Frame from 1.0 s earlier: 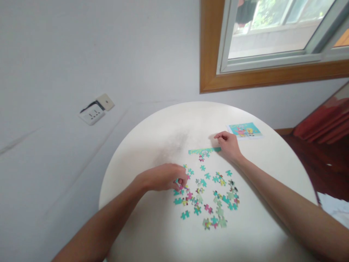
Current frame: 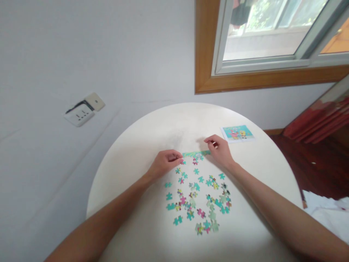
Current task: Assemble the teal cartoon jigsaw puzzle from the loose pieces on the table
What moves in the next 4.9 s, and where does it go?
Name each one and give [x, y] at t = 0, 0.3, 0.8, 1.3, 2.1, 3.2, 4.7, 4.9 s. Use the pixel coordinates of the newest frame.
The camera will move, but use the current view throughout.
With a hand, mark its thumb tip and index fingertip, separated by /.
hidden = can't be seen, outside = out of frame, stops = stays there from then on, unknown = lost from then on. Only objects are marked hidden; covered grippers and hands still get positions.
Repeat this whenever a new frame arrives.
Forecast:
pink and teal puzzle piece: [181, 159] [182, 158] [182, 162] [183, 163] [190, 161] [193, 165] [190, 163] [190, 164]
left hand: [184, 161]/[183, 160] [183, 159]/[181, 158] [185, 162]/[184, 160] [187, 164]/[186, 160] [189, 165]/[189, 159] [191, 167]/[192, 168] [187, 165]/[189, 165] [187, 165]/[189, 165]
right hand: [209, 143]/[204, 143] [205, 148]/[199, 149] [209, 146]/[203, 147] [209, 145]/[204, 146] [193, 160]/[195, 160] [207, 151]/[204, 152] [204, 169]/[207, 175] [204, 168]/[204, 174]

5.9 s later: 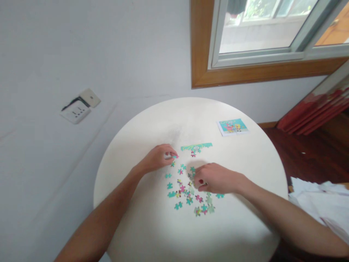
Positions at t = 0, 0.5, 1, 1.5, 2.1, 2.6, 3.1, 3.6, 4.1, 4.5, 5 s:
pink puzzle piece: [199, 199] [197, 200] [199, 179] [195, 157] stops
left hand: [171, 158]/[176, 157] [167, 154]/[170, 155] [181, 156]/[188, 156] [187, 159]/[196, 157] [186, 159]/[196, 157] [188, 161]/[196, 157] [188, 160]/[196, 157] [187, 160]/[196, 157] [173, 148]/[178, 147] [164, 157]/[167, 155] [167, 157]/[169, 158]
right hand: [202, 187]/[204, 189] [205, 200]/[199, 201] [200, 178]/[199, 182] [195, 157]/[198, 161] [195, 162]/[195, 159] [197, 159]/[193, 159] [198, 158]/[195, 159] [196, 159]/[194, 160] [202, 153]/[195, 152] [204, 155]/[195, 157] [204, 153]/[195, 157]

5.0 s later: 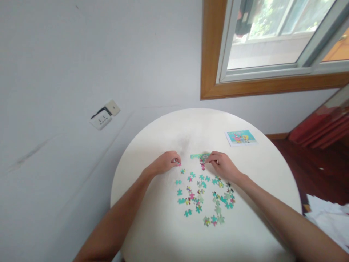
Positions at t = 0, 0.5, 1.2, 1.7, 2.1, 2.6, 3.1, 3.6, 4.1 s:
pink and teal puzzle piece: [179, 163] [189, 161] [194, 163] [196, 162] [200, 162] stops
left hand: [178, 164]/[180, 165] [190, 160]/[194, 158] [194, 166]/[196, 163] [196, 165]/[198, 163] [198, 164]/[200, 161] [198, 164]/[199, 160] [200, 164]/[201, 162] stops
right hand: [213, 162]/[204, 165] [214, 158]/[207, 160] [215, 158]/[208, 159] [213, 159]/[206, 161] [213, 159]/[206, 161] [212, 161]/[204, 163] [210, 163]/[201, 165] stops

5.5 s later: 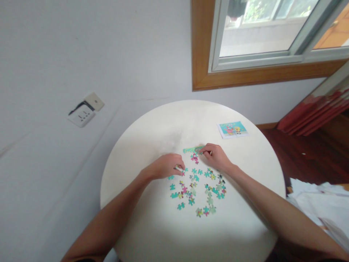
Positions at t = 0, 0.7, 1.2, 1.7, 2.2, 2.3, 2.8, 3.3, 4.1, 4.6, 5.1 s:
pink puzzle piece: [184, 190] [184, 190] [185, 189] [188, 189] [188, 188] [188, 188] [187, 189] [190, 175] [193, 159] stops
left hand: [181, 173]/[183, 172] [186, 193]/[185, 188] [185, 189]/[185, 191] [186, 191]/[184, 190] [187, 189]/[187, 188] [187, 189]/[186, 187] [184, 186]/[187, 189] [190, 175]/[187, 175] [193, 160]/[194, 159] [194, 163]/[196, 161] [186, 154]/[188, 152]
right hand: [205, 152]/[198, 154] [205, 153]/[198, 154] [205, 153]/[198, 154] [205, 153]/[198, 154] [205, 153]/[198, 155] [205, 153]/[198, 155] [205, 153]/[198, 155] [205, 154]/[198, 155] [203, 155]/[197, 158] [203, 159]/[196, 163] [204, 157]/[196, 161]

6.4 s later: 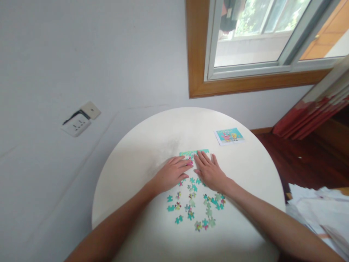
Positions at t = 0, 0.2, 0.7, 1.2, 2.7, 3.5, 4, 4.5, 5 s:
teal puzzle piece with pink marks: [188, 208] [188, 208] [188, 208] [188, 208] [187, 208] [187, 208] [184, 190] [196, 165] [195, 164]
left hand: [189, 177]/[194, 168] [185, 169]/[192, 160] [183, 164]/[188, 160] [182, 162]/[186, 159] [183, 163]/[187, 161] [184, 164]/[189, 163] [184, 164]/[189, 162] [185, 166]/[193, 165] [184, 167]/[193, 166]
right hand: [196, 170]/[194, 157] [198, 165]/[194, 154] [204, 157]/[199, 152] [197, 170]/[191, 171] [190, 205]/[184, 201] [191, 207]/[183, 203] [187, 190]/[184, 194] [197, 162]/[196, 164] [197, 163]/[196, 166]

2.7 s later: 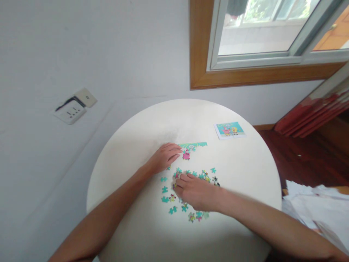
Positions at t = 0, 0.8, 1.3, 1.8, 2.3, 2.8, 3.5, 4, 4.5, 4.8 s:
teal puzzle piece with pink marks: [181, 199] [181, 199] [178, 182] [193, 157] stops
left hand: [179, 155]/[184, 154] [181, 157]/[185, 155] [180, 156]/[185, 155] [181, 158]/[189, 157] [180, 159]/[190, 159] [180, 159]/[191, 159] [182, 160]/[191, 158] [180, 156]/[189, 151] [178, 155]/[189, 154] [179, 156]/[189, 155]
right hand: [185, 197]/[178, 193] [185, 199]/[177, 195] [182, 182]/[178, 186] [194, 155]/[193, 157] [194, 156]/[193, 159] [197, 151]/[196, 153] [204, 145]/[201, 147] [194, 160]/[191, 162] [186, 182]/[187, 181] [186, 182]/[185, 180]

